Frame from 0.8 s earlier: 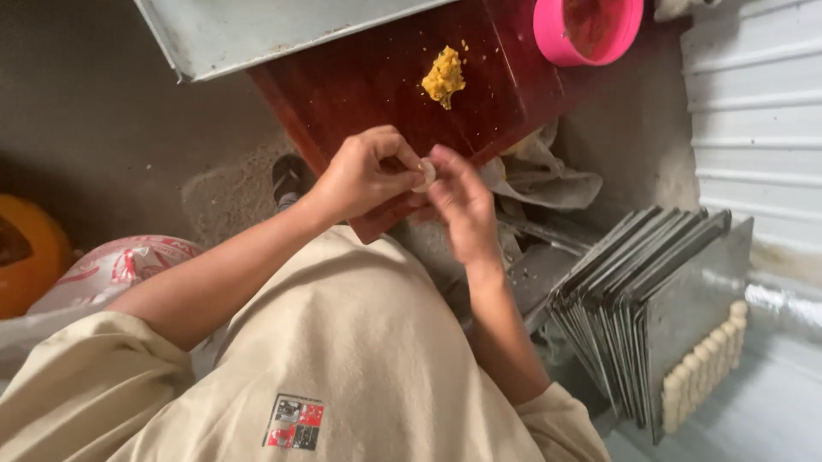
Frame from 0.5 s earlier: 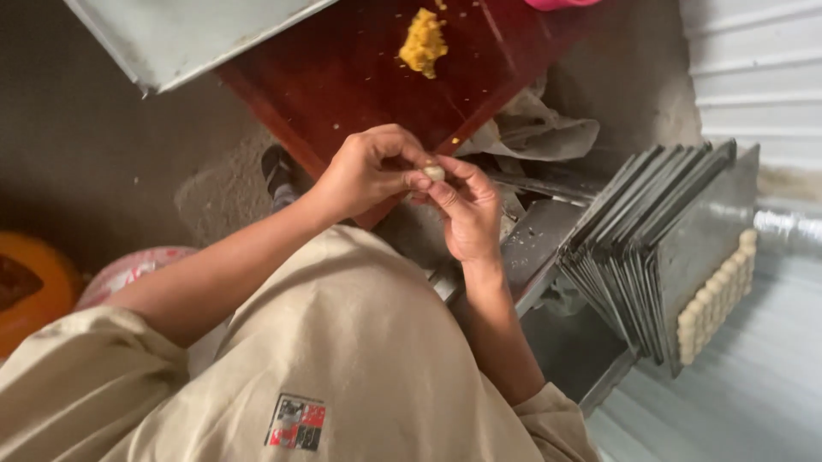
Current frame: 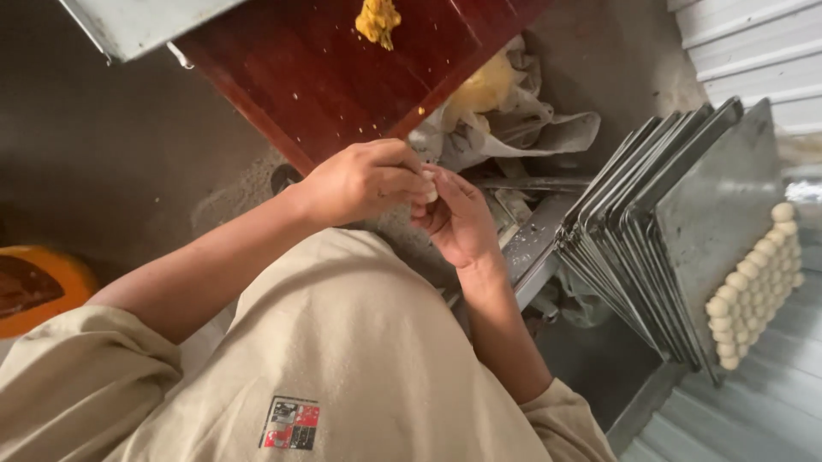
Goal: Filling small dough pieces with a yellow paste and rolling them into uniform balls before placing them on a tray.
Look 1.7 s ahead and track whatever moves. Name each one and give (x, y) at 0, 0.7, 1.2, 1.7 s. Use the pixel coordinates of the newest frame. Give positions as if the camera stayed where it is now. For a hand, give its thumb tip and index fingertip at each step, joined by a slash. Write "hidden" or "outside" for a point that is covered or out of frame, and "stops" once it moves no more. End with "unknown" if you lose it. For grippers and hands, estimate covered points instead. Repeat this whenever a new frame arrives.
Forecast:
small pale dough ball: (430, 191) (409, 166) (343, 112) (334, 92)
left hand: (409, 193)/(423, 184) (394, 156)/(398, 129) (316, 101)/(303, 62) (254, 80)/(246, 56)
right hand: (447, 173)/(419, 164) (407, 181)/(411, 145) (329, 116)/(346, 99) (335, 108)/(339, 83)

